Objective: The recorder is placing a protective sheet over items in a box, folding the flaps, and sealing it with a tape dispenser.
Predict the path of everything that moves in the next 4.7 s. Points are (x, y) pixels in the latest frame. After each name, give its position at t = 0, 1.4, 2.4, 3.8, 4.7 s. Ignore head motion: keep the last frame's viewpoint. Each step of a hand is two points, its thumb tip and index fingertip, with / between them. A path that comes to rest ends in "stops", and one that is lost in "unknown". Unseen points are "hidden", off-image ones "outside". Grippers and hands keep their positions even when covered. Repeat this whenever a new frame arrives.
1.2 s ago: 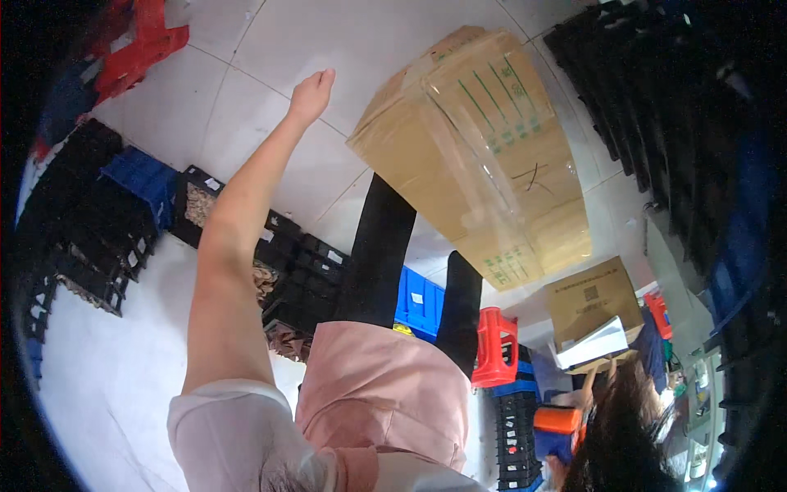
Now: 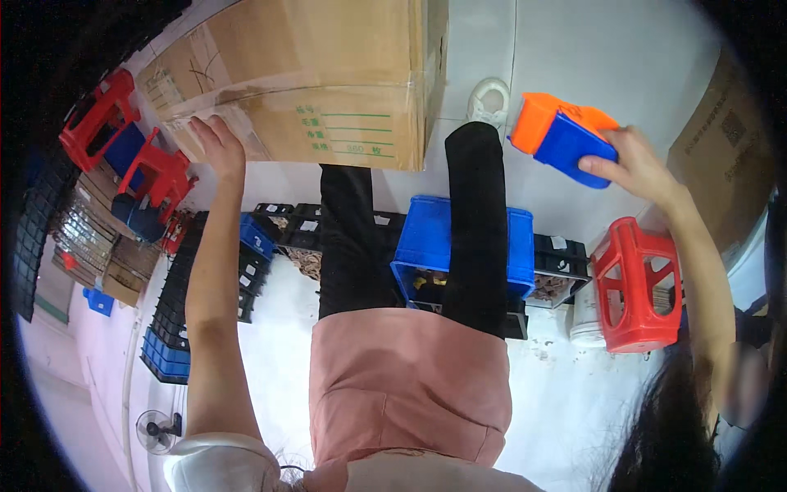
orange and blue tape dispenser: (564, 138) (586, 165) (482, 62) (531, 73) (526, 151)
large cardboard box with green print: (301, 84) (301, 84) (301, 84) (301, 84) (319, 50)
left hand: (215, 118)/(192, 119) (414, 125)/(402, 79) (406, 100)/(429, 64) (441, 90)/(440, 55) (396, 101)/(412, 50)
right hand: (586, 164)/(604, 154) (602, 203)/(620, 193) (469, 62)/(484, 57) (525, 78)/(543, 90) (531, 157)/(523, 174)

